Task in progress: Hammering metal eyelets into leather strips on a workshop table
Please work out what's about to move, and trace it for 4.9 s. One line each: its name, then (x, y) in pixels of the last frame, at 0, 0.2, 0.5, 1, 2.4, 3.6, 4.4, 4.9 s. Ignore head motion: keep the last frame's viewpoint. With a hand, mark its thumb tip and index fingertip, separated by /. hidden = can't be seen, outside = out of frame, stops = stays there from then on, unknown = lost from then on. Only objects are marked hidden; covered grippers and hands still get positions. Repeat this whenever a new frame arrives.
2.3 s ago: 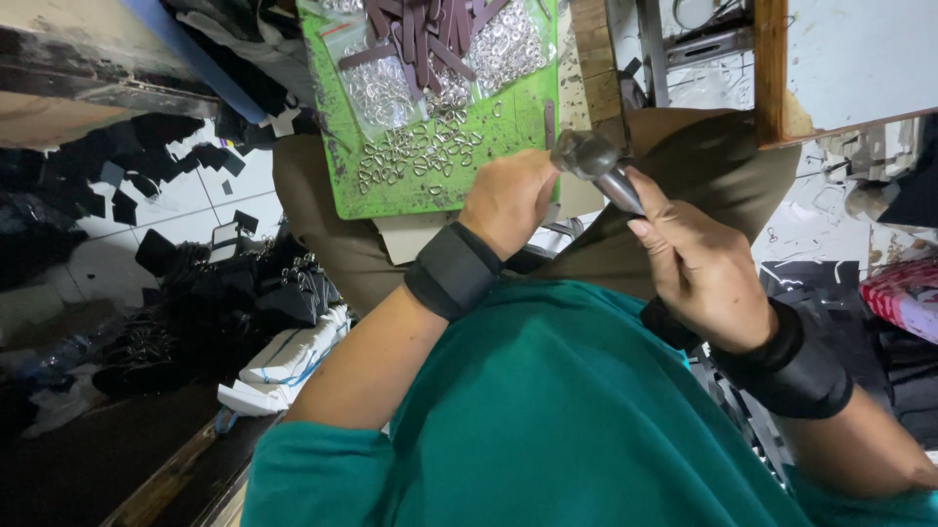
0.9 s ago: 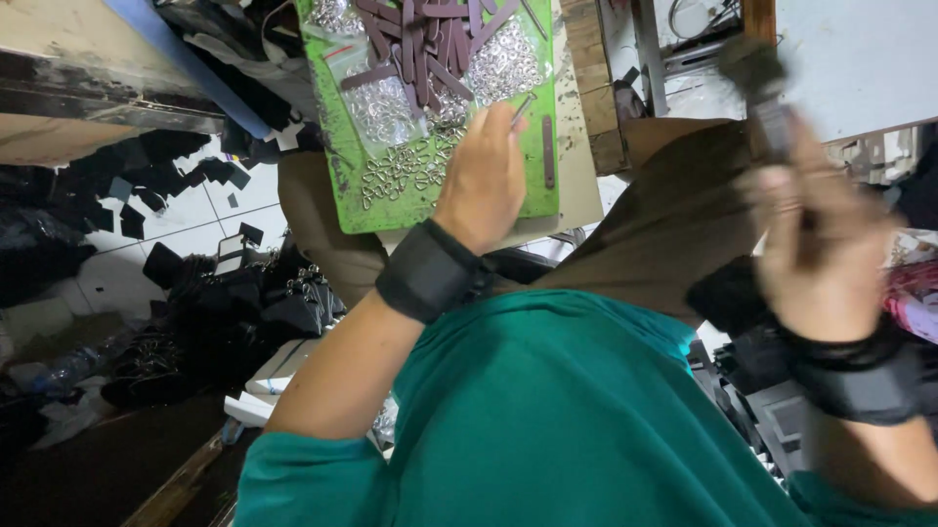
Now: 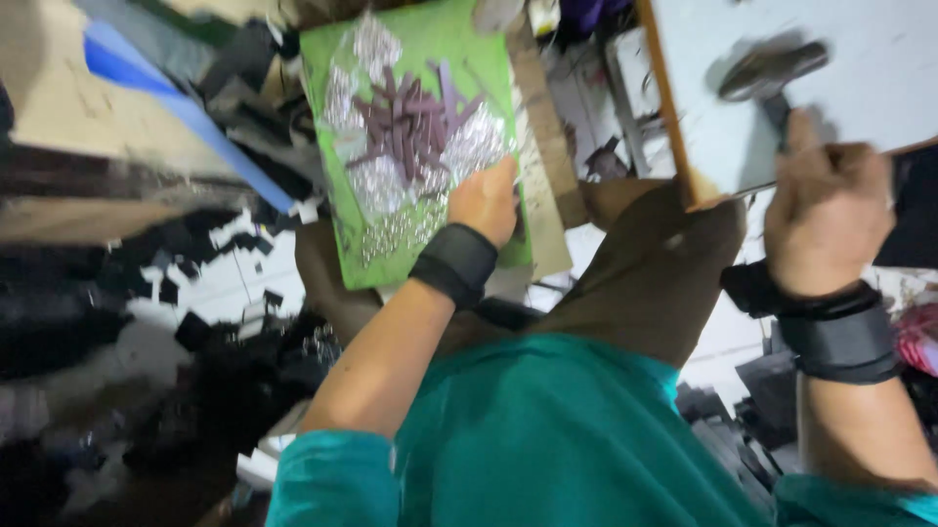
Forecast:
steel hammer: (780, 117) (765, 121) (756, 123) (755, 142) (801, 145) stops
thin metal punch: (514, 158) (512, 177) (599, 102) outside hidden (466, 172) (492, 174) (503, 177)
brown leather strip: (569, 163) (586, 150) (613, 130) hidden hidden hidden hidden hidden
left hand: (507, 193)/(503, 182) (502, 189)/(503, 188) (611, 133)/(586, 137) outside (417, 155)/(409, 163) (470, 178)/(477, 182) (497, 179)/(499, 177) (504, 181)/(505, 182)
right hand: (801, 166)/(803, 110) (796, 160)/(796, 122) (786, 178)/(794, 123) (800, 198)/(816, 136) (631, 202)/(637, 181) (531, 216)/(534, 201) (515, 210)/(512, 202) (514, 206)/(512, 200)

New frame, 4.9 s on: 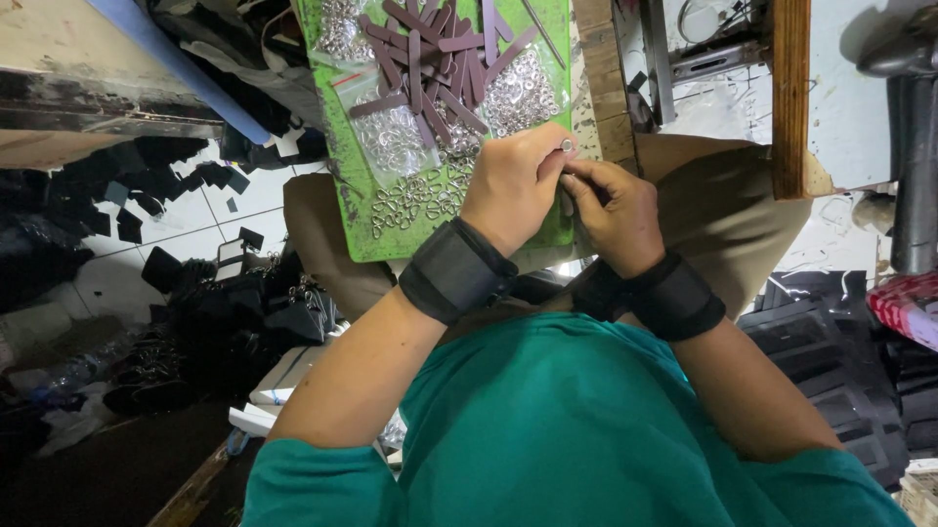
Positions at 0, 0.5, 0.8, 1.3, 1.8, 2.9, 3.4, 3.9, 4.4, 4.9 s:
steel hammer: (915, 129) (915, 129) (915, 129) (915, 129) (894, 98) (610, 162) (593, 212) (618, 211) (652, 199) (653, 199)
thin metal punch: (566, 146) (564, 145) (566, 148) (564, 146) (563, 149) (557, 142) (560, 140) (532, 165) (539, 183) (544, 181)
brown leather strip: (566, 193) (564, 194) (563, 195) (562, 195) hidden hidden hidden (544, 219) stops
left hand: (566, 150)/(569, 153) (565, 152)/(565, 156) (567, 153)/(563, 157) (564, 154)/(560, 156) (553, 155)/(552, 157) (553, 154)/(541, 169) (556, 147)/(542, 161) (543, 175)/(548, 173) (545, 191)/(551, 189) (550, 190)/(551, 192)
right hand: (565, 177)/(562, 169) (562, 178)/(561, 167) (562, 178)/(560, 169) (559, 178)/(556, 169) (818, 163)/(867, 122) (621, 199)/(612, 158) (592, 244)/(587, 210) (620, 248)/(615, 205) (658, 225)/(651, 189) (658, 223)/(650, 186)

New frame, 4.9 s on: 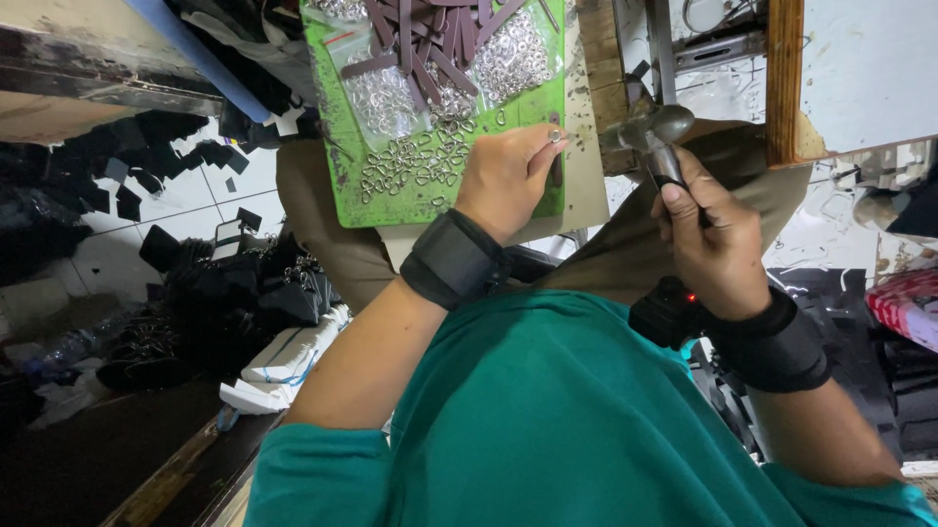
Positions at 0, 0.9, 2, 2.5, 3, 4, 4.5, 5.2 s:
steel hammer: (665, 167) (622, 166) (591, 140) (687, 148) (665, 164) (658, 183) (655, 224) (613, 157)
thin metal punch: (555, 138) (561, 143) (553, 155) (533, 162) (551, 168) (561, 173) stops
left hand: (561, 146)/(562, 149) (553, 149)/(556, 152) (556, 158)/(567, 155) (541, 173)/(546, 159) (551, 179)/(558, 167) (555, 183)/(561, 173) (553, 176)/(557, 175) (564, 173)/(566, 163)
right hand: (672, 181)/(665, 142) (633, 190)/(625, 141) (593, 157)/(585, 114) (685, 174)/(691, 118) (663, 189)/(667, 140) (660, 207)/(662, 165) (654, 248)/(652, 193) (619, 178)/(616, 146)

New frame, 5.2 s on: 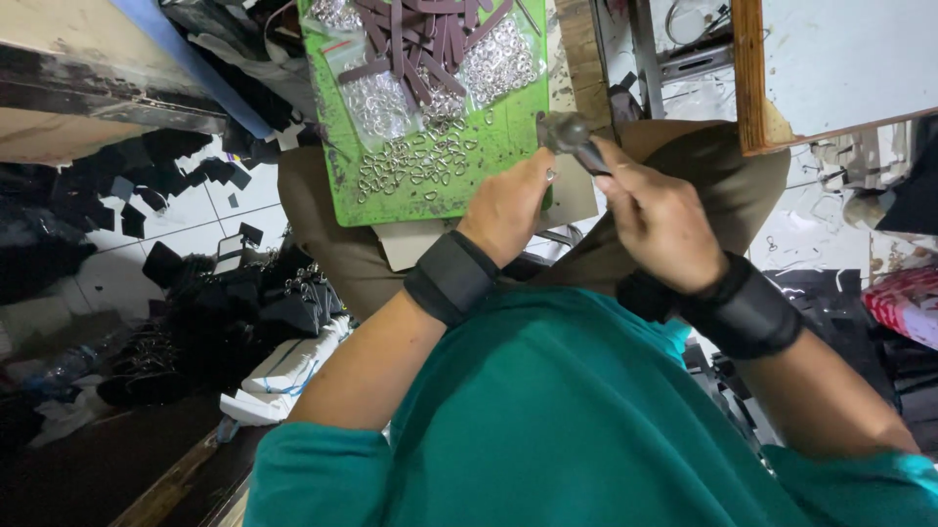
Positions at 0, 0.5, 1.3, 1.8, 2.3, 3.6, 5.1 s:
steel hammer: (591, 158) (645, 160) (899, 35) (890, 40) (895, 44) (903, 75) (903, 75)
thin metal punch: (550, 174) (519, 94) outside outside outside hidden (540, 97)
brown leather strip: (542, 141) (542, 141) outside outside hidden hidden hidden
brown leather strip: hidden hidden hidden hidden hidden (478, 59) (560, 148)
left hand: (551, 179)/(553, 169) (503, 111)/(516, 112) (536, 109)/(529, 111) outside outside (482, 80)/(470, 100) (546, 102)/(551, 100)
right hand: (600, 179)/(596, 149) (650, 186)/(646, 159) (911, 83)/outside (891, 103)/(931, 18) (904, 111)/outside (710, 132)/(708, 117) (564, 148)/(556, 133)

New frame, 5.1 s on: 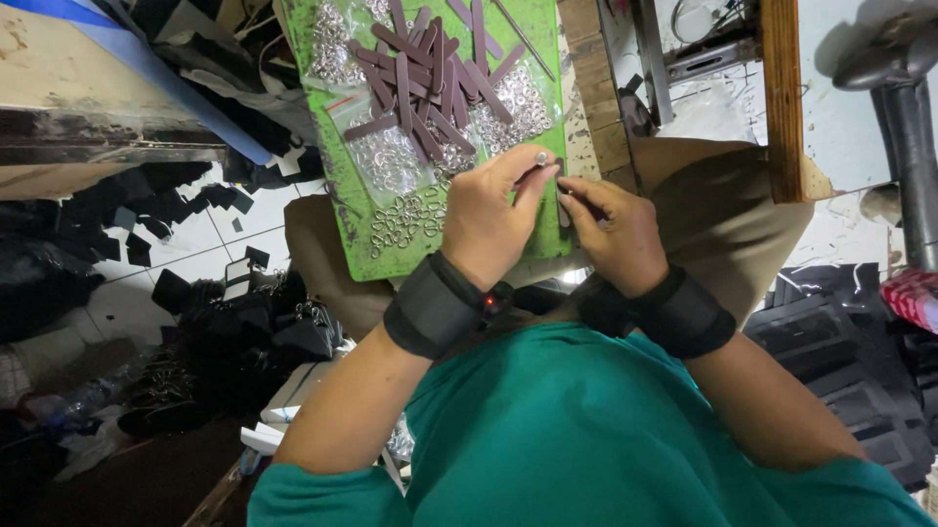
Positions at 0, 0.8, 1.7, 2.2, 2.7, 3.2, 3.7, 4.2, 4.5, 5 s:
steel hammer: (906, 129) (906, 129) (906, 129) (876, 127) (620, 182) (606, 173) (590, 218) (590, 224) (658, 197) (645, 208)
thin metal punch: (542, 160) (556, 158) (555, 163) (550, 160) (551, 159) (554, 160) (539, 157) (496, 155) (522, 196) (529, 191)
brown leather strip: (561, 196) (559, 202) (556, 208) hidden hidden hidden hidden (537, 211) stops
left hand: (548, 165)/(553, 163) (558, 163)/(556, 166) (561, 166)/(545, 174) (547, 168)/(543, 172) (546, 166)/(545, 172) (548, 167)/(546, 171) (546, 160)/(543, 158) (514, 158)/(518, 160) (533, 207)/(534, 195) (534, 202)/(535, 193)
right hand: (565, 197)/(557, 181) (559, 194)/(553, 179) (557, 205)/(552, 186) (865, 166)/(886, 126) (632, 218)/(626, 167) (624, 211)/(618, 160) (599, 242)/(592, 220) (608, 257)/(600, 217) (661, 229)/(655, 190) (647, 241)/(641, 198)

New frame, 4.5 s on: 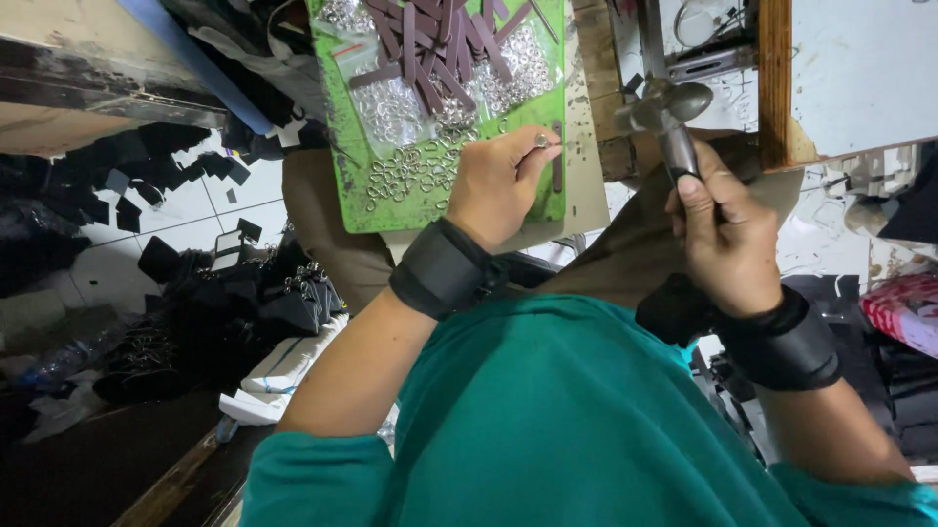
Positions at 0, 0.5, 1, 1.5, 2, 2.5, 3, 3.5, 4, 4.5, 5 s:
steel hammer: (679, 154) (664, 165) (661, 166) (660, 167) (658, 166) (648, 164) (631, 167) (599, 139) (620, 151) (656, 173) (653, 175)
thin metal punch: (541, 142) (547, 139) (551, 139) (552, 138) (553, 139) (558, 142) (559, 141) (565, 148) (530, 165) (545, 162) (554, 167)
left hand: (551, 154)/(553, 142) (552, 151)/(553, 142) (552, 152)/(554, 141) (554, 149)/(555, 142) (553, 150)/(555, 139) (552, 151)/(549, 151) (551, 148)/(550, 153) (561, 154)/(554, 161) (543, 171)/(546, 169) (553, 173)/(555, 161) (554, 179)/(556, 170)
right hand: (682, 182)/(678, 141) (666, 194)/(663, 150) (665, 195)/(659, 153) (664, 196)/(660, 152) (661, 195)/(656, 154) (654, 197)/(650, 154) (646, 194)/(642, 134) (599, 159)/(602, 151) (623, 169)/(613, 146) (662, 199)/(662, 157) (660, 204)/(660, 159)

